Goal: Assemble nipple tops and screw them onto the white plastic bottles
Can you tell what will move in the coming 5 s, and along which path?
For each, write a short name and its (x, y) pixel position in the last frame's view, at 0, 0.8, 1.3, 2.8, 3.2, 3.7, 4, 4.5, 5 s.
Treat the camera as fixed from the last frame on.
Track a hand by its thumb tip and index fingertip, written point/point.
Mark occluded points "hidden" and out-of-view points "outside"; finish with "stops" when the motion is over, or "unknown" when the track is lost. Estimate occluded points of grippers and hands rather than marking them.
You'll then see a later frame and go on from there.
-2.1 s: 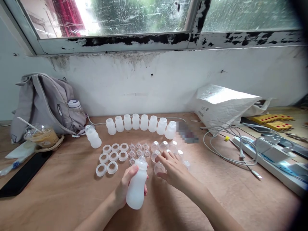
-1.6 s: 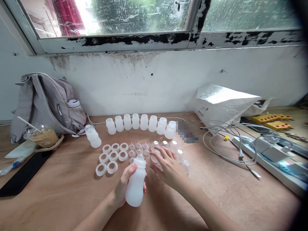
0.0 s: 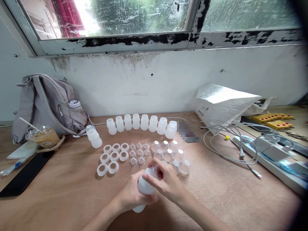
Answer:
white plastic bottle: (142, 194) (141, 210) (133, 207) (140, 193) (139, 193) (140, 195) (140, 196) (141, 195) (139, 198)
white screw ring: (150, 177) (152, 188) (147, 183) (148, 170) (147, 169) (148, 171) (149, 171) stops
clear silicone nipple: (154, 171) (156, 183) (152, 177) (151, 165) (149, 163) (151, 164) stops
left hand: (157, 198)/(158, 179) (154, 224)/(151, 217) (136, 209)/(147, 214) (143, 166)/(154, 180) (141, 165)/(151, 191) (141, 166)/(155, 178) (142, 167)/(155, 181) (151, 191)/(155, 184) (146, 195)/(154, 183)
right hand: (144, 174)/(152, 174) (144, 189)/(155, 188) (149, 195)/(144, 174) (149, 162)/(150, 167) (147, 169)/(144, 167) (153, 157)/(154, 164) (154, 158)/(155, 164) (150, 163)/(153, 166) (153, 168)/(149, 158)

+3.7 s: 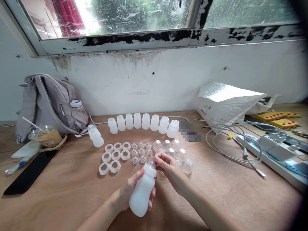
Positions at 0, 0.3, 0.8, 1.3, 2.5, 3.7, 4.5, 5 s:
white plastic bottle: (142, 194) (142, 195) (143, 194) (141, 198) (142, 195) (147, 177) (106, 131) (105, 131)
white screw ring: (150, 170) (151, 171) (151, 171) (151, 173) (151, 168) (160, 159) (159, 157) (148, 184)
clear silicone nipple: (153, 164) (154, 164) (154, 165) (153, 165) (155, 162) (164, 155) (163, 154) (149, 180)
left hand: (143, 165)/(157, 178) (143, 166)/(157, 180) (153, 190)/(157, 183) (148, 194)/(156, 182) (144, 172)/(154, 178) (148, 178)/(150, 160) (108, 127)/(105, 122) (105, 127)/(103, 123)
right hand: (155, 157)/(156, 164) (156, 157)/(157, 164) (152, 162)/(155, 166) (156, 167)/(151, 157) (159, 157)/(155, 157) (167, 151)/(163, 150) (165, 150)/(162, 149) (149, 178)/(144, 180)

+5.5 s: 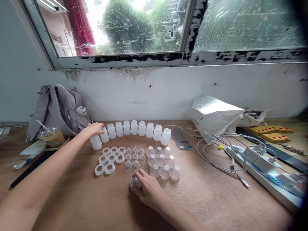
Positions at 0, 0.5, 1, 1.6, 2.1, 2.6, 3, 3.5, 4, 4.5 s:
white plastic bottle: (96, 143) (96, 143) (96, 143) (96, 143) (96, 143) (96, 143) (95, 139) (117, 154) (139, 193) (136, 195)
clear dome cap: (93, 135) (93, 135) (93, 135) (93, 135) (93, 135) (93, 135) (93, 133) (119, 142) (151, 170) (150, 169)
white screw ring: (135, 184) (133, 180) (131, 177) (119, 171) stops
clear silicone nipple: (137, 182) (138, 179) (136, 176) (148, 161) (143, 164) stops
white screw ring: (94, 137) (94, 137) (94, 137) (94, 137) (94, 137) (94, 137) (94, 135) (119, 145) (148, 176) (148, 177)
left hand: (104, 132)/(104, 128) (125, 157)/(125, 150) (135, 186)/(136, 174) (121, 176)/(119, 174) (120, 173)/(119, 170) (116, 167)/(115, 163) (100, 143)/(89, 139) (120, 157)/(114, 152) (143, 190)/(147, 183) (136, 181)/(146, 189)
right hand: (134, 186)/(134, 180) (140, 182)/(137, 179) (142, 180)/(136, 178) (147, 162)/(145, 159) (144, 164)/(144, 164) (142, 165)/(142, 164) (144, 164)/(141, 165) (148, 170)/(146, 160) (143, 172)/(149, 162) (144, 173)/(150, 163)

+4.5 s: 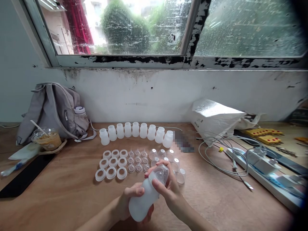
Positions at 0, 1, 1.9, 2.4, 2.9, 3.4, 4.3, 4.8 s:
white plastic bottle: (142, 202) (145, 200) (143, 188) (144, 189) (142, 185) (144, 199) (141, 198) (142, 197)
clear dome cap: (160, 175) (161, 173) (186, 148) (180, 154) (177, 155) stops
white screw ring: (154, 182) (156, 180) (150, 172) (151, 174) (151, 174) (154, 181) (152, 177) (152, 176)
clear silicone nipple: (159, 175) (161, 174) (153, 167) (154, 169) (155, 171) (157, 177) (155, 171) (155, 170)
left hand: (144, 188)/(154, 196) (148, 192)/(153, 195) (150, 186)/(150, 181) (151, 187)/(150, 181) (150, 192)/(148, 176) (151, 197)/(154, 205) (141, 183)/(154, 201) (141, 182)/(154, 200)
right hand: (154, 178)/(158, 167) (155, 180)/(159, 166) (181, 147)/(182, 144) (177, 150)/(180, 147) (148, 177)/(148, 170) (149, 176)/(153, 185) (157, 163)/(156, 167) (159, 163)/(156, 161)

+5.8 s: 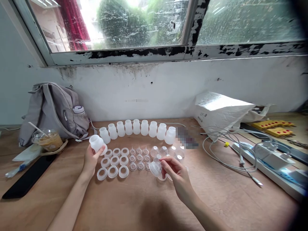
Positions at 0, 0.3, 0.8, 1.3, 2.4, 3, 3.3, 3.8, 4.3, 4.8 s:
white screw ring: (155, 169) (147, 189) (144, 192) (142, 190) (141, 177) (140, 182) (140, 183) (143, 185) (139, 182) (115, 160)
clear silicone nipple: (159, 166) (150, 186) (147, 190) (145, 188) (145, 177) (146, 183) (146, 184) (148, 184) (146, 184) (143, 178)
left hand: (105, 146)/(102, 141) (100, 145)/(97, 142) (101, 148)/(97, 147) (101, 150)/(96, 145) (141, 184)/(145, 170) (137, 185)/(145, 175) (139, 188)/(146, 175) (141, 190)/(147, 176) (140, 188)/(144, 173) (117, 162)/(115, 162)
right hand: (162, 161)/(159, 163) (148, 183)/(146, 187) (144, 192)/(140, 188) (144, 194)/(139, 186) (146, 182)/(146, 176) (146, 185)/(145, 183) (147, 184)/(146, 185) (150, 187)/(148, 186) (150, 190)/(143, 183) (146, 183)/(141, 176)

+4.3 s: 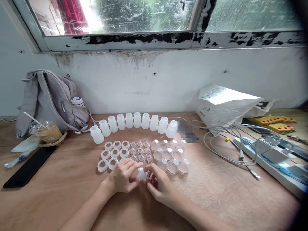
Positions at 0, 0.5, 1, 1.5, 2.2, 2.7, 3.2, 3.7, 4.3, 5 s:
white screw ring: (123, 162) (123, 162) (123, 162) (123, 162) (123, 162) (123, 163) (124, 162) (136, 166) (138, 166) (139, 167)
white screw ring: (141, 174) (116, 152) (98, 149) stops
clear silicone nipple: (147, 175) (144, 170) (142, 169) (139, 169) (134, 169) (133, 169) (133, 169) hidden hidden hidden
clear silicone nipple: (141, 158) (141, 158) (141, 158) (141, 158) (141, 158) (140, 159) (141, 159) (144, 165) (142, 167) (142, 167)
left hand: (141, 179)/(145, 165) (118, 154)/(116, 154) (102, 148)/(100, 150) (100, 152)/(99, 151) (114, 150)/(117, 148) (126, 164)/(123, 165) (126, 165)/(124, 166) (137, 174)/(135, 169) (140, 175)/(139, 165) (135, 169)/(139, 167)
right hand: (150, 182)/(144, 175) (147, 175)/(142, 168) (147, 173)/(144, 170) (143, 172)/(140, 169) (136, 171)/(135, 168) (144, 165)/(141, 155) (144, 163)/(141, 162) (142, 167)/(141, 166) (139, 170)/(141, 165) (141, 170)/(145, 163)

